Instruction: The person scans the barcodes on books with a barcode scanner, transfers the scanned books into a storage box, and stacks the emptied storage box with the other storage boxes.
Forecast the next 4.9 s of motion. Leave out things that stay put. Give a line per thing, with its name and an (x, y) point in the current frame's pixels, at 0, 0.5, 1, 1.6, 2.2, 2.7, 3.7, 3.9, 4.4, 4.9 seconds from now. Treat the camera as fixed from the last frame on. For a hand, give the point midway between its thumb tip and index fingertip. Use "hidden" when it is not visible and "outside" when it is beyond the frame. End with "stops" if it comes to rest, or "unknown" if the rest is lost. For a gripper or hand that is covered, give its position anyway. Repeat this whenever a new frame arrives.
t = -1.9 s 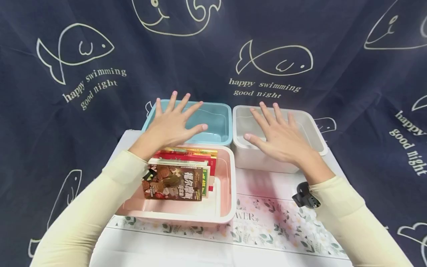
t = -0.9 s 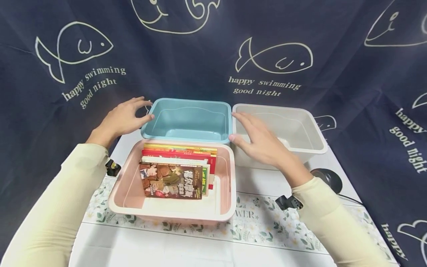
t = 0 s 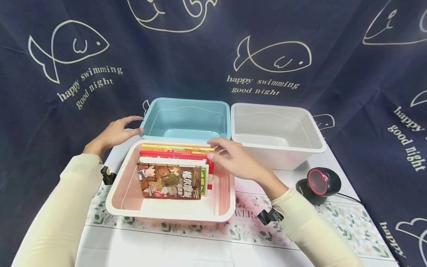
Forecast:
brown illustrated book: (170, 182) (170, 182) (169, 181) (169, 181) (168, 181) (168, 182) (172, 177) (176, 167) (210, 133) (256, 144)
right hand: (212, 150) (203, 162) (200, 165) (198, 171) (195, 172) (193, 174) (197, 167) (204, 158) (247, 136) (295, 152)

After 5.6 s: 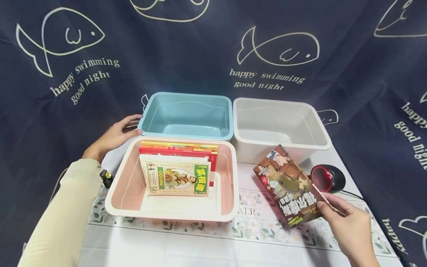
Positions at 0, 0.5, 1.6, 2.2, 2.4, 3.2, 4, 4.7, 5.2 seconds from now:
brown illustrated book: (290, 186) (289, 203) (289, 156) (260, 119) (244, 109) (194, 112) (182, 129) (183, 133) hidden
right hand: (326, 199) (323, 216) (329, 168) (298, 118) (281, 107) (222, 101) (205, 125) (200, 132) (201, 133)

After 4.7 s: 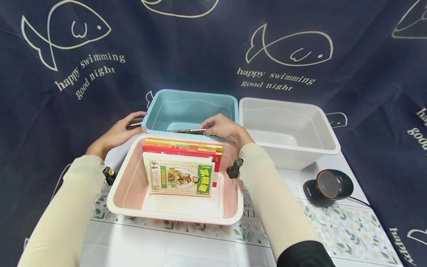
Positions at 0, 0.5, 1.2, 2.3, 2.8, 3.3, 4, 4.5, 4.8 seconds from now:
cream book with green and yellow title: (181, 178) (181, 178) (181, 178) (181, 178) (180, 181) (180, 181) (181, 179) (187, 151) (208, 133)
right hand: (205, 132) (206, 133) (207, 122) (211, 161) (208, 168) (199, 173) (199, 165) (215, 145) (240, 133)

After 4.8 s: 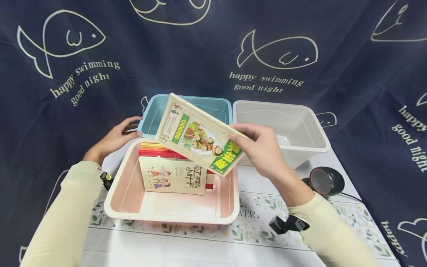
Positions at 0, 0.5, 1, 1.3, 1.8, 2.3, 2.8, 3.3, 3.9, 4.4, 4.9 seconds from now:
cream book with green and yellow title: (202, 135) (239, 139) (271, 159) (281, 180) (295, 206) (296, 201) (297, 160) (262, 121) (216, 103) (200, 108) (188, 127)
right hand: (233, 133) (273, 143) (305, 166) (317, 185) (328, 214) (330, 209) (341, 163) (302, 118) (247, 94) (222, 97) (206, 117)

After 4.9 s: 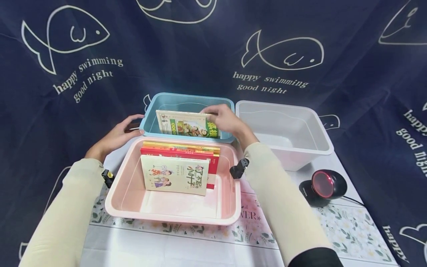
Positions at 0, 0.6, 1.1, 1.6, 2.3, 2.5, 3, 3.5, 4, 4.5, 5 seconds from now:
cream book with green and yellow title: (188, 126) (186, 133) (185, 135) stops
right hand: (207, 116) (202, 133) (203, 136) (202, 133) (210, 151) (210, 160) (205, 160) (203, 165) (197, 171) (195, 172) (202, 162)

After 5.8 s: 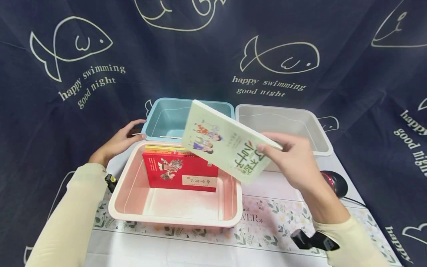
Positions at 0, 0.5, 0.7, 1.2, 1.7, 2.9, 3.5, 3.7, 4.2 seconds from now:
pale green book with cartoon children: (228, 142) (276, 156) (287, 166) (295, 198) (299, 215) (277, 131) (231, 106) (215, 105) (192, 112)
right hand: (261, 143) (311, 164) (324, 174) (326, 208) (329, 226) (315, 131) (261, 99) (244, 94) (217, 101)

